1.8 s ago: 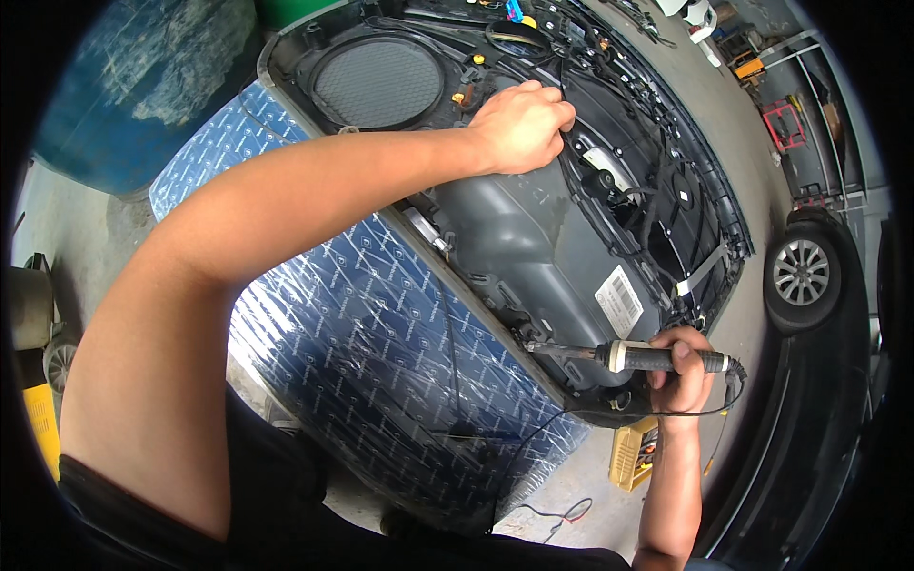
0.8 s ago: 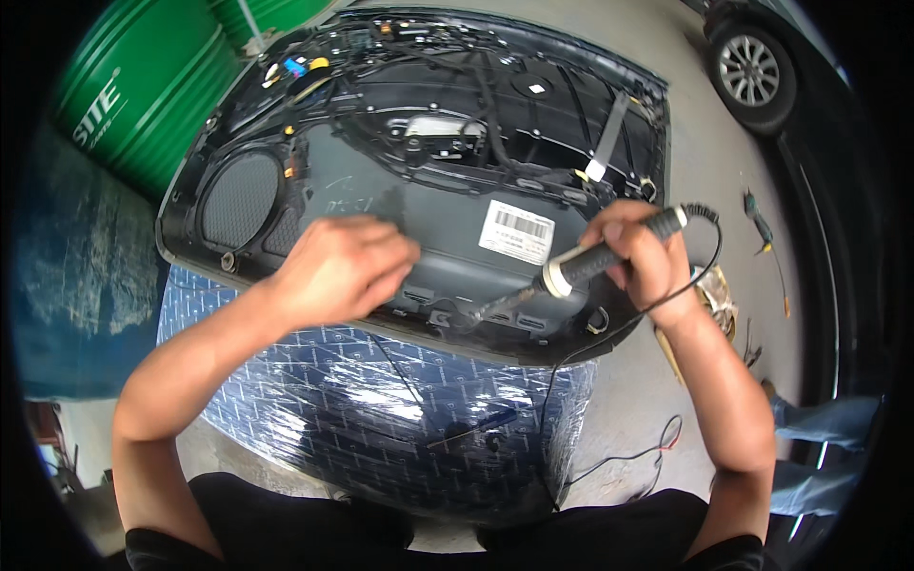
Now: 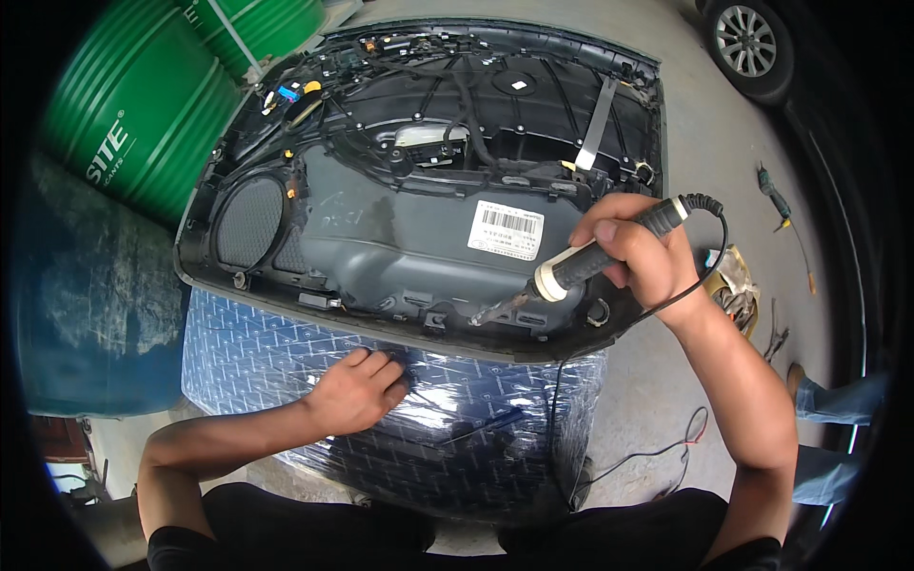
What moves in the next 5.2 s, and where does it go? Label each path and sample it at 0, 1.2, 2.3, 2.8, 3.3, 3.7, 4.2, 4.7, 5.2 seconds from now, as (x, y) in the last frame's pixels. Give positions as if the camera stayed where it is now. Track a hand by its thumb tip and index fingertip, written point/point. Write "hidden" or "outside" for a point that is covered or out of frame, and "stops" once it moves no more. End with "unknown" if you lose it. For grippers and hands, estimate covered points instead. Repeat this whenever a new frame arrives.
black and white soldering iron: (566, 273) (513, 277) (522, 271) (516, 273) (516, 271) (521, 271) (524, 271) (520, 272) (520, 279)
thin black plastic welding rod: (321, 350) (245, 314) (259, 307) (261, 308) (263, 307) stops
left hand: (384, 398)/(403, 380) (353, 334)/(352, 325) (371, 326)/(372, 321) (369, 326)/(373, 319) stops
right hand: (601, 228)/(579, 249) (545, 225)/(535, 244) (556, 210)/(540, 242) (546, 211)/(534, 243) (541, 201)/(534, 240) (547, 197)/(540, 242) (550, 196)/(543, 242) (546, 190)/(545, 246) (547, 209)/(550, 255)

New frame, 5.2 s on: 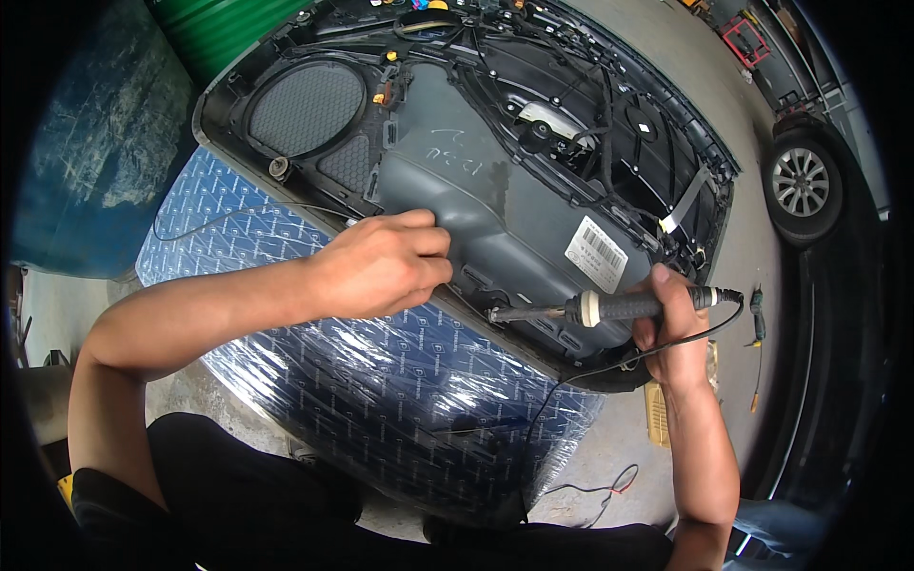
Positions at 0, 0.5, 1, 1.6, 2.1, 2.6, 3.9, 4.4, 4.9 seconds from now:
black and white soldering iron: (603, 308) (602, 308) (602, 308) (602, 307) (601, 306) (601, 306) (620, 347) (615, 354) (624, 314)
thin black plastic welding rod: (303, 204) (303, 204) (303, 202) (303, 202) (302, 201) (301, 196) (328, 270) stops
left hand: (423, 286)/(437, 277) (425, 284)/(437, 276) (427, 283)/(431, 278) (426, 283)/(440, 274) (427, 282)/(441, 273) (426, 275)/(426, 269) (484, 72)/(484, 61) (503, 110)/(503, 101) (503, 117)/(504, 108)
right hand: (660, 264)/(636, 299) (655, 265)/(636, 300) (654, 266)/(636, 297) (653, 267)/(639, 300) (654, 267)/(633, 299) (654, 267)/(634, 300) (660, 360)/(650, 332) (649, 383)/(647, 344) (673, 305)/(646, 293)

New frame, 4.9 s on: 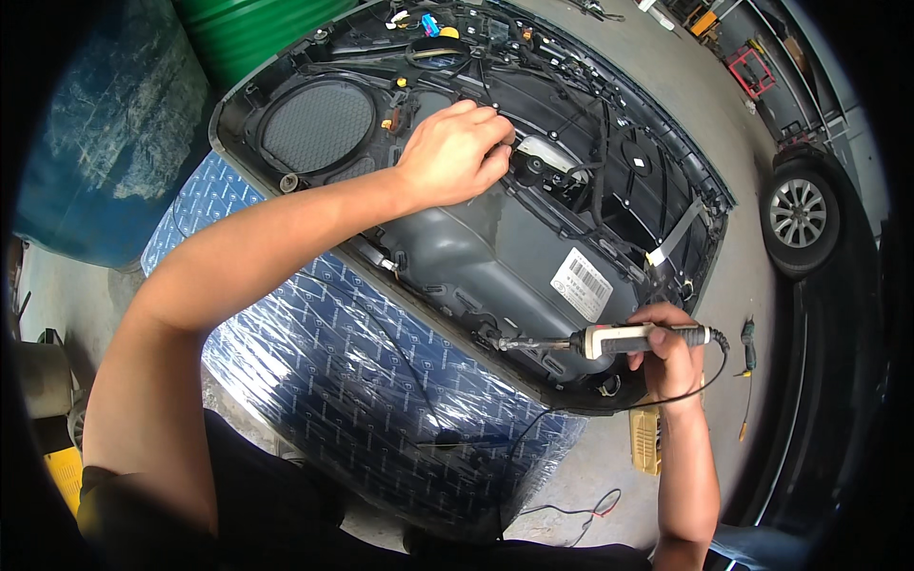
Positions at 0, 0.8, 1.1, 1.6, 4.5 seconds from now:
right hand: (654, 334)/(628, 322) (638, 316)/(613, 315) (638, 317)/(614, 315) (640, 317)/(615, 317) (646, 303)/(621, 316)

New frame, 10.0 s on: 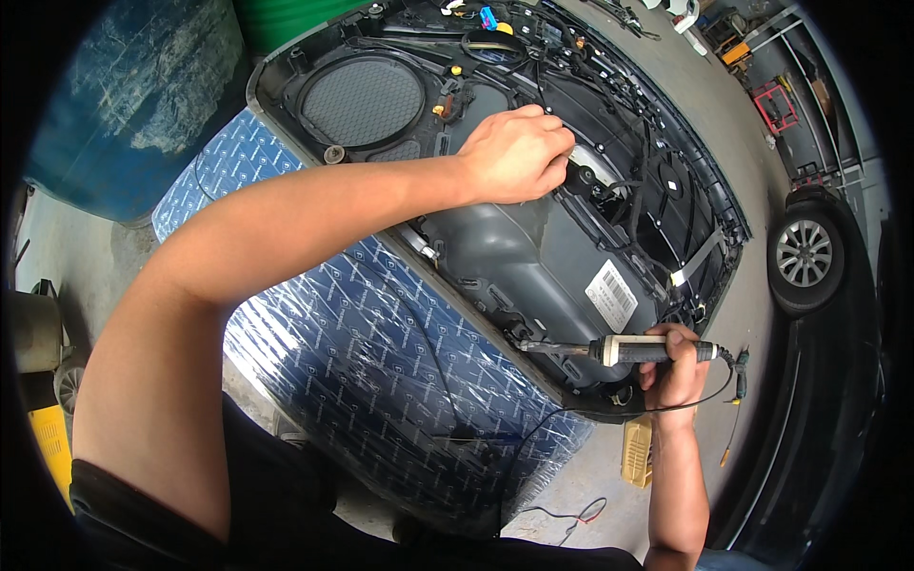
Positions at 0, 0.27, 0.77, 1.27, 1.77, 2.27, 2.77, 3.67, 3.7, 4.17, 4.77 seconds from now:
black and white soldering iron: (621, 350) (617, 348) (617, 347) (625, 352) (624, 351) (624, 352) (626, 350) (763, 318) (762, 320) (738, 330) (655, 302)
right hand: (673, 333)/(648, 334) (669, 331)/(643, 333) (670, 329)/(644, 332) (676, 331)/(651, 334) (676, 332)/(651, 333) (676, 332)/(649, 333) (677, 330)/(650, 333) (807, 351)/(789, 332) (806, 352)/(787, 333) (790, 355)/(767, 331) (585, 418)/(675, 341)

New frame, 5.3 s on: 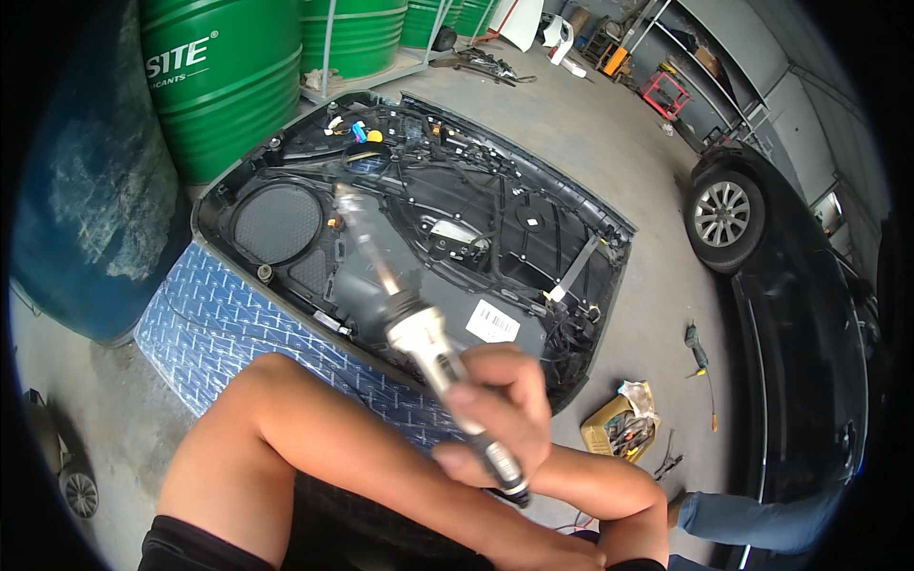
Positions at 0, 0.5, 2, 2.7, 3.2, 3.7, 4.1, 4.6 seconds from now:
black and white soldering iron: (426, 345) (575, 307) (508, 364) (510, 363) (514, 359) (514, 361) (508, 358) (505, 358)
left hand: outside outside/(473, 570) (376, 541)/(412, 549) (397, 548)/(420, 550) (441, 550)/(435, 549) (437, 548)/(431, 544) (439, 550)/(434, 549) (440, 549)/(438, 549)
right hand: (422, 450)/(437, 385) (613, 325)/(604, 301) (540, 342)/(522, 345) (544, 340)/(525, 344) (547, 338)/(527, 341) (547, 337)/(527, 341) (542, 335)/(524, 339) (540, 332)/(521, 338)

